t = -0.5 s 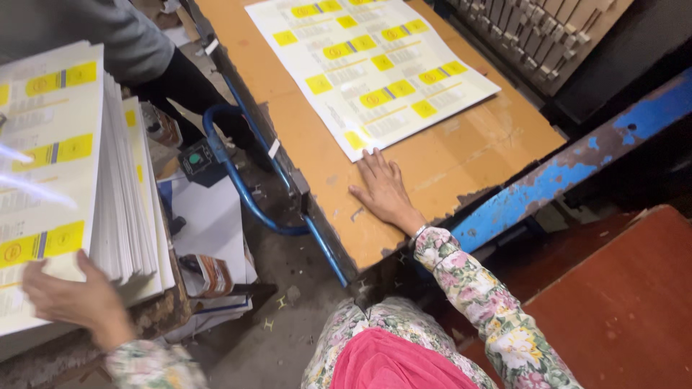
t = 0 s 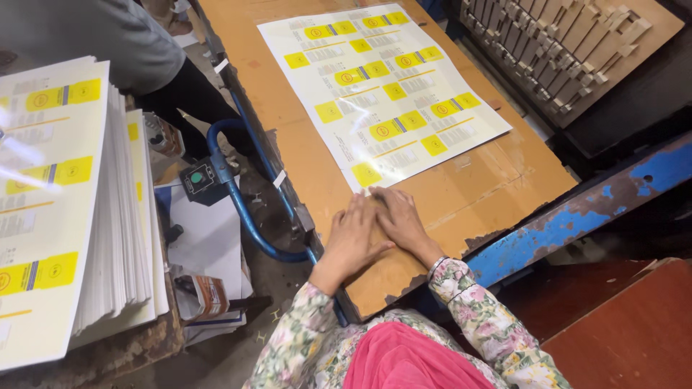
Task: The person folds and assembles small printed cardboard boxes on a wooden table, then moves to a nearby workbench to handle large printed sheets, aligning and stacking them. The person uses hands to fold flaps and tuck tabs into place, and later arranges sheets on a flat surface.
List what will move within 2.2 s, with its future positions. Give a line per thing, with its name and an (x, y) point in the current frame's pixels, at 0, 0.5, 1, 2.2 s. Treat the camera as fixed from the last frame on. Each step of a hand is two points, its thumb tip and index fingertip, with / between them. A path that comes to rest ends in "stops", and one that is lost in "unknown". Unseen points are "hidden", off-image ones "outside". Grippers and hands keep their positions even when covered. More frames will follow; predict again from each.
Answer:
left hand: (391, 243)/(371, 203) (401, 236)/(378, 203) (400, 227)/(378, 202) (393, 269)/(376, 242)
right hand: (378, 211)/(374, 190) (383, 199)/(361, 181) (377, 194)/(361, 174) (388, 207)/(376, 189)

